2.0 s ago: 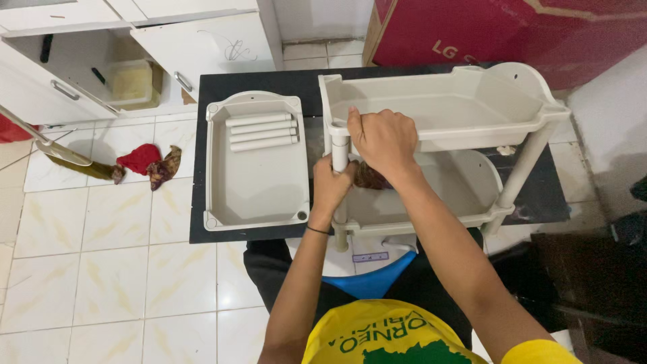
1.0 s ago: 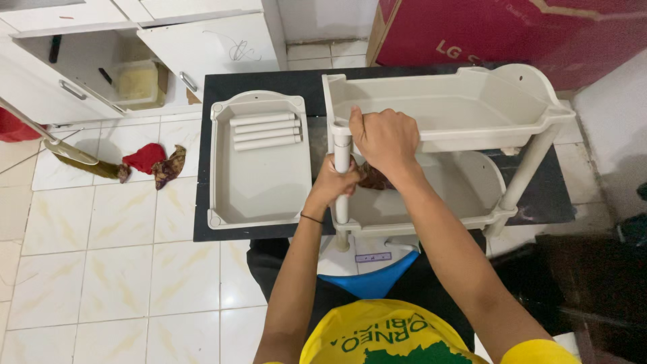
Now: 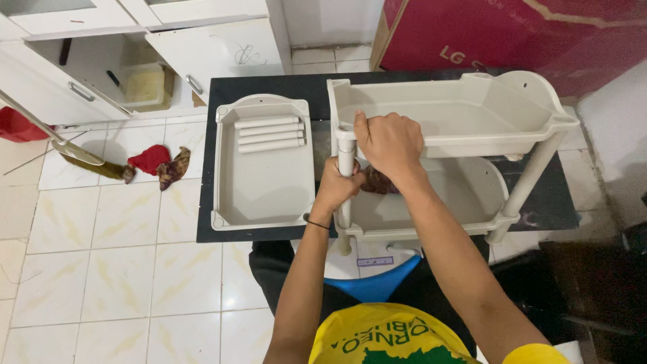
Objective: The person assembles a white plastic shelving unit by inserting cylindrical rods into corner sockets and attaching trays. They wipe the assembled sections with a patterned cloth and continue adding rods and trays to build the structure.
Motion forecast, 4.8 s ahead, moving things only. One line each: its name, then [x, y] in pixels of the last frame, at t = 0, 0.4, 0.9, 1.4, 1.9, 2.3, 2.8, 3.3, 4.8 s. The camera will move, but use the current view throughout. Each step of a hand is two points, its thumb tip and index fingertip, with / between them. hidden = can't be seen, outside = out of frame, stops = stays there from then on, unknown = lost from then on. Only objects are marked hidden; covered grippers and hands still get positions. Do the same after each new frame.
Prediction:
white two-tier plastic shelving unit: [443, 153] [443, 151] [443, 152] [446, 152] [446, 152] [446, 152] [445, 155] [446, 154] [435, 164]
left hand: [362, 176]/[354, 177] [365, 165]/[357, 171] [359, 164]/[355, 169] [367, 177]/[358, 182] [361, 178]/[353, 183] [361, 174]/[351, 180] [359, 171]/[351, 175] [362, 167]/[348, 179] [338, 153]/[335, 153]
right hand: [357, 112]/[371, 139] [381, 119]/[394, 143] [394, 115]/[405, 136] [401, 117]/[410, 138] [401, 121]/[412, 143] [401, 124]/[413, 145] [400, 128]/[411, 147] [399, 131]/[402, 142] [370, 235]/[376, 224]

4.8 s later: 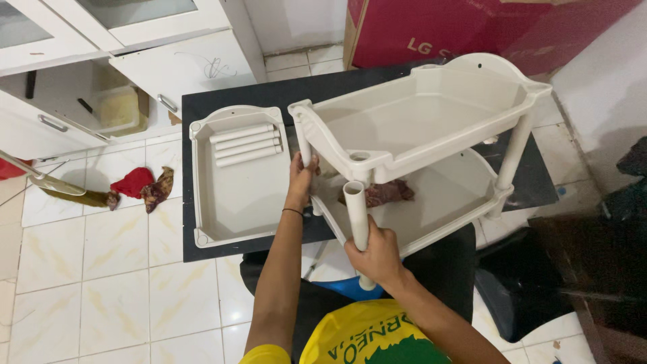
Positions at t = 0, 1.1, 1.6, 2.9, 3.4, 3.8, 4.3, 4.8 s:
white two-tier plastic shelving unit: [409, 157] [360, 133] [394, 140] [401, 146] [402, 144] [404, 143] [404, 138] [401, 144]
left hand: [317, 156]/[314, 156] [302, 162]/[302, 172] [344, 168]/[341, 175] [353, 165]/[355, 173] [358, 177]/[352, 168] [356, 159]/[346, 159] [357, 163]/[358, 170] [359, 163]/[356, 169]
right hand: [351, 236]/[356, 224] [444, 192]/[453, 162] [458, 192]/[458, 183] [346, 106]/[361, 130] [350, 105]/[364, 130] [349, 97]/[363, 123] [349, 99]/[365, 125] [356, 91]/[369, 112]

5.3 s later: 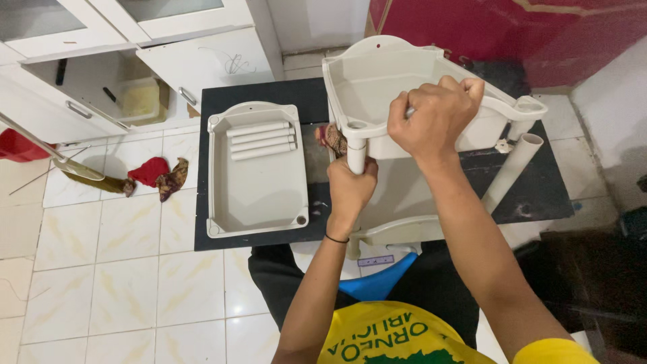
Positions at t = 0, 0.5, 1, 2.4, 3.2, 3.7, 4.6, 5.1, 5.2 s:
white two-tier plastic shelving unit: [420, 140] [422, 142] [420, 143] [421, 139] [408, 129] [412, 137] [402, 136] [400, 146] [400, 148]
left hand: [371, 162]/[372, 166] [376, 175]/[369, 181] [378, 164]/[363, 166] [377, 187]/[365, 189] [381, 198]/[368, 206] [369, 219]/[365, 221] [335, 182]/[331, 173] [349, 192]/[339, 187] [350, 201]/[339, 197]
right hand: [409, 96]/[413, 112] [407, 94]/[412, 112] [407, 98]/[412, 111] [418, 97]/[422, 111] [418, 145]/[430, 165] [407, 202]/[410, 213] [380, 223]/[391, 219] [395, 234]/[398, 230] [401, 234]/[408, 236]

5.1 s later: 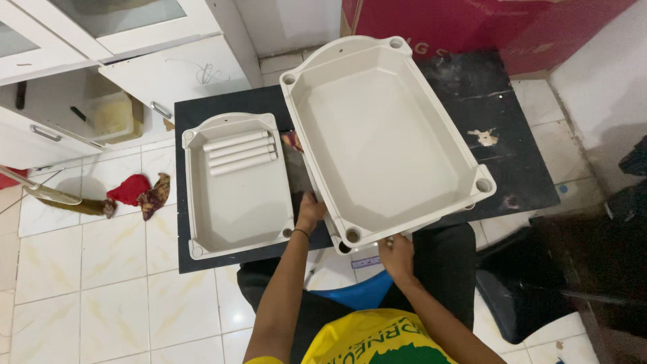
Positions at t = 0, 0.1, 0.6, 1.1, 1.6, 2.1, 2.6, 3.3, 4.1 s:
white two-tier plastic shelving unit: [380, 144] [380, 145] [372, 144] [383, 137] [380, 137] [384, 138] [393, 129] [387, 135] [396, 136]
left hand: [332, 195]/[322, 189] [333, 203]/[322, 199] [363, 218]/[357, 214] [387, 207]/[384, 205] [313, 212]/[317, 212] [292, 192]/[306, 194] [303, 192]/[308, 190] [310, 217]/[313, 217] [331, 210]/[323, 197]
right hand: [380, 235]/[384, 230] [387, 234]/[394, 235] [424, 204]/[428, 202] [440, 163]/[438, 160] [463, 209]/[463, 202] [379, 211]/[389, 212] [393, 199]/[390, 197] [403, 200]/[400, 200] [336, 217]/[336, 198]

